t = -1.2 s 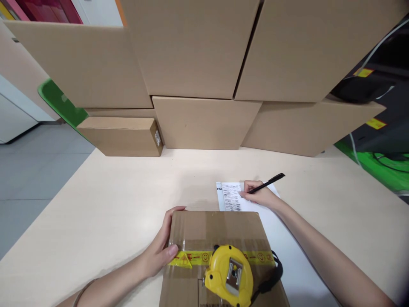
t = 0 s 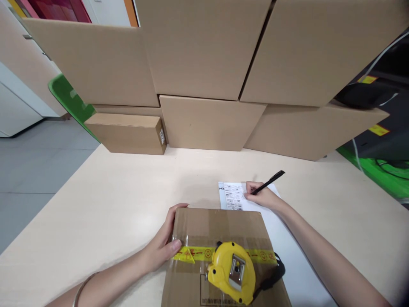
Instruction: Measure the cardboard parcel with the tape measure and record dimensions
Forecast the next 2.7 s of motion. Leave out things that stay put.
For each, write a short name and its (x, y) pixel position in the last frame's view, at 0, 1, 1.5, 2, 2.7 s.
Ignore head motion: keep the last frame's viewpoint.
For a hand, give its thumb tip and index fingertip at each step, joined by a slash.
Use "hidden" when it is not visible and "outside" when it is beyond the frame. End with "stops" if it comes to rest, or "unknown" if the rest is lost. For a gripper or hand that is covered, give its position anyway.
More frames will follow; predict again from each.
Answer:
black pen: (268, 182) (237, 183) (235, 194) stops
yellow tape measure: (233, 271) (233, 271) (230, 272) (179, 247) (301, 242)
left hand: (178, 240)/(188, 207) (178, 240)/(186, 204) (159, 221)/(194, 221) (159, 222)/(191, 213) (176, 236)/(193, 219)
right hand: (243, 195)/(253, 195) (236, 192)/(250, 200) outside/(225, 254) (187, 257)/(159, 239) (301, 255)/(296, 229)

